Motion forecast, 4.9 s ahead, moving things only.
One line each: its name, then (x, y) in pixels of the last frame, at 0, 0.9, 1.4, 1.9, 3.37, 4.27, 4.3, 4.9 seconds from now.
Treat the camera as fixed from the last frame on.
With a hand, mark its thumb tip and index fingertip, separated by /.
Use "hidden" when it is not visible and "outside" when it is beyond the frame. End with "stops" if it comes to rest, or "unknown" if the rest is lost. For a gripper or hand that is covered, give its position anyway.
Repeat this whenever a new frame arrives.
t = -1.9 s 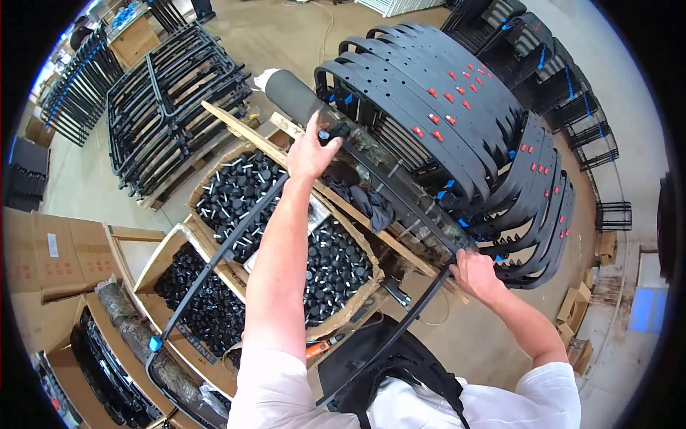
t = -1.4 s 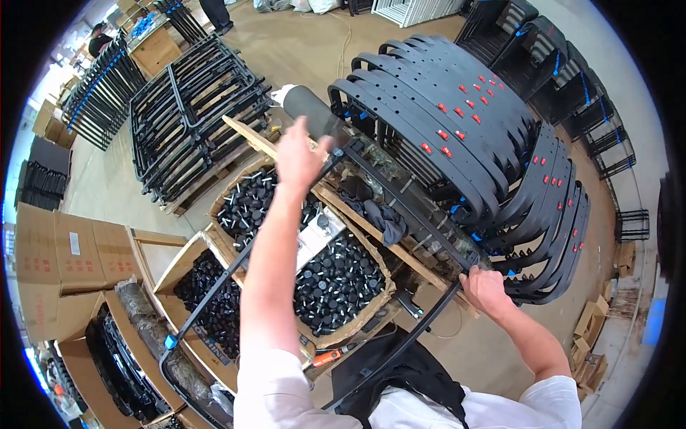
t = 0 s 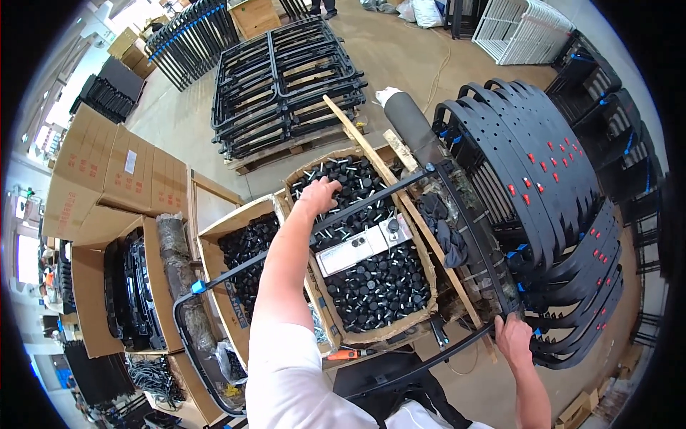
black tubular metal frame with blue tape: (334, 218) (318, 227) (254, 279) stops
black knob screw foot: hidden (320, 180) (334, 302) (297, 231) (284, 227) (279, 226) (278, 226) hidden
black knob screw foot: hidden (320, 180) (333, 314) (328, 379) (362, 395) hidden hidden hidden
left hand: (333, 199)/(337, 186) (330, 193)/(322, 187) (343, 316)/(331, 305) (320, 372)/(332, 368) (366, 401)/(359, 389) (369, 396)/(374, 386) (368, 396)/(373, 385) (368, 394)/(367, 382)
right hand: (499, 320)/(509, 325) (500, 317)/(510, 313) (341, 306)/(338, 293) (302, 237)/(292, 225) (288, 233)/(295, 225) (272, 229)/(284, 214) (273, 229)/(284, 214) (278, 231)/(292, 216)

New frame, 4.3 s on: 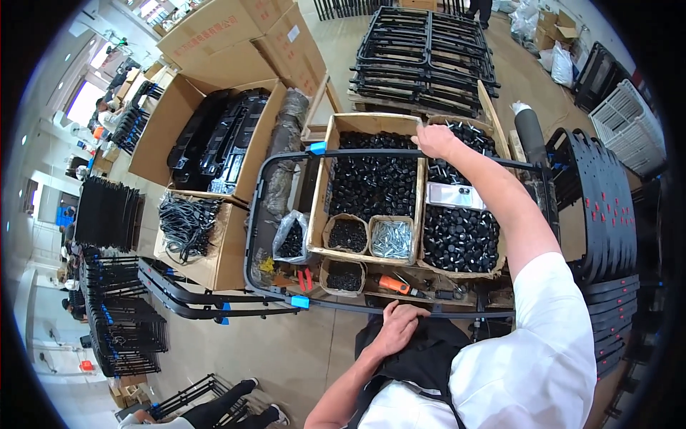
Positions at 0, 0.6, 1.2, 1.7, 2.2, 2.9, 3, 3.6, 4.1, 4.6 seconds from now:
left hand: (416, 321)/(425, 313) (417, 318)/(421, 308) (418, 322)/(417, 300) (422, 320)/(430, 307) (416, 316)/(422, 301) (421, 321)/(420, 299) (419, 322)/(419, 303) (426, 321)/(431, 307) (415, 319)/(419, 306) (427, 316)/(429, 302)
right hand: (413, 139)/(425, 136) (418, 143)/(431, 140) (416, 143)/(426, 142) (427, 153)/(430, 145) (435, 151)/(435, 146) (435, 147)/(435, 145) (434, 146)/(435, 145) (437, 147)/(437, 145) (431, 146)/(431, 144) (436, 152)/(434, 147)

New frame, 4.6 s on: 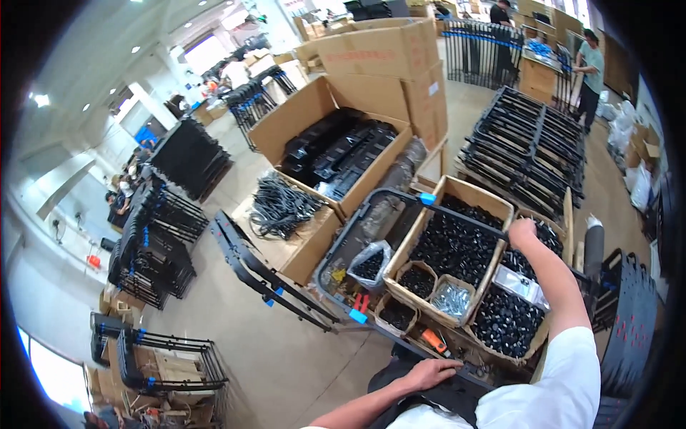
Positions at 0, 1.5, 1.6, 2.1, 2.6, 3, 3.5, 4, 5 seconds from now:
black power cord: hidden (284, 220) (280, 218) (238, 167) (361, 268) (372, 302) (377, 302) (380, 300) (379, 320)
left hand: (452, 373)/(459, 363) (283, 220)/(284, 228) (278, 221)/(280, 226) (253, 174)/(248, 175) (361, 278)/(367, 282) (372, 309)/(375, 313) (374, 315)/(376, 313) (373, 317)/(376, 316) (367, 324)/(364, 339)
right hand: (513, 240)/(513, 235) (468, 361)/(481, 373) (459, 369)/(477, 372) (466, 383)/(474, 375) (470, 382)/(475, 374) (464, 382)/(468, 380) (466, 377)/(469, 376) (456, 374)/(464, 369) (438, 274)/(426, 275)

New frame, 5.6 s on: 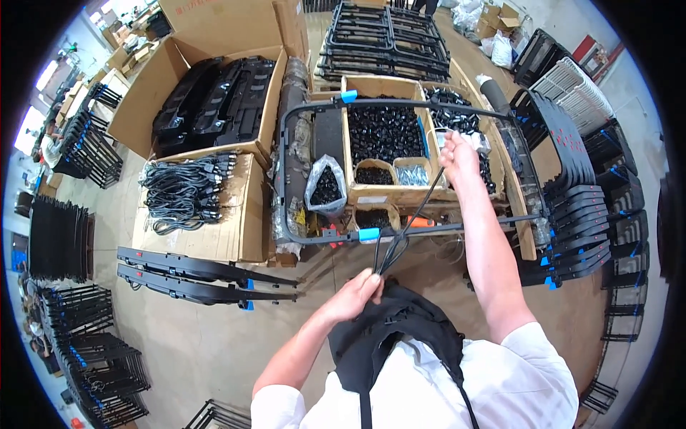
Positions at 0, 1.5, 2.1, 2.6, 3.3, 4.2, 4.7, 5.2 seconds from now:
black power cord: (394, 249) (380, 284) (352, 282) (342, 279) (332, 278) (331, 282) (330, 277) (334, 269)
left hand: (375, 279)/(377, 290) (357, 274)/(360, 276) (326, 272)/(337, 270) (320, 272)/(328, 266) (310, 268)/(316, 264) (318, 264)/(325, 266) (324, 259)/(331, 264) (327, 255)/(331, 259)
right hand: (452, 133)/(443, 135) (400, 286)/(387, 280) (364, 285)/(353, 278) (355, 284)/(346, 278) (341, 284)/(334, 282) (343, 290)/(336, 284) (339, 287)/(334, 281) (340, 281)/(335, 277)

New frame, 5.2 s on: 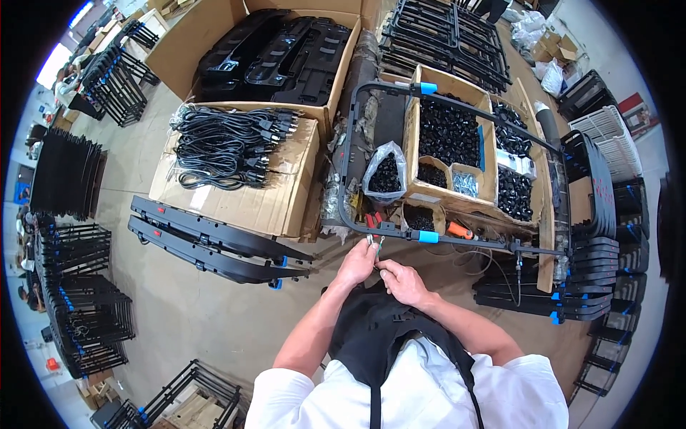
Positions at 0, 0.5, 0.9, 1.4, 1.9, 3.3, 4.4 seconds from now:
black power cord: (377, 261) (372, 263) (369, 261) (369, 257) (367, 253) (358, 261) (365, 226)
left hand: (374, 244)/(374, 249) (371, 246)/(374, 251) (371, 245)/(375, 251) (366, 242)/(361, 250) (348, 248)/(345, 242) (357, 281)/(363, 282) (365, 249)/(369, 252)
right hand: (383, 274)/(378, 269) (380, 273)/(375, 268) (378, 272)/(371, 268) (376, 270)/(368, 265) (374, 258)/(367, 257) (364, 217)/(368, 220) (362, 188)/(361, 195)

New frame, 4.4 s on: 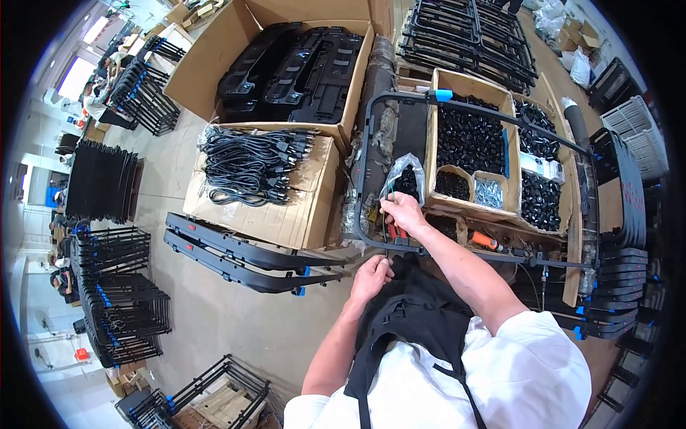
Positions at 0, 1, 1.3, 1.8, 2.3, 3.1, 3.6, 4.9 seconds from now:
black power cord: (385, 238) (378, 218) (382, 228) (388, 243) (388, 243) (382, 229) (381, 233) (389, 233)
small black plastic cord clip: hidden hidden hidden hidden (410, 191) (375, 269) (371, 267) (387, 259)
right hand: (381, 202)/(382, 207) (393, 198)/(385, 189) (415, 188)/(412, 187) (405, 192)/(406, 185) (411, 189)/(407, 190) (378, 274)/(381, 266) (380, 273)/(380, 265) (396, 260)/(390, 253)

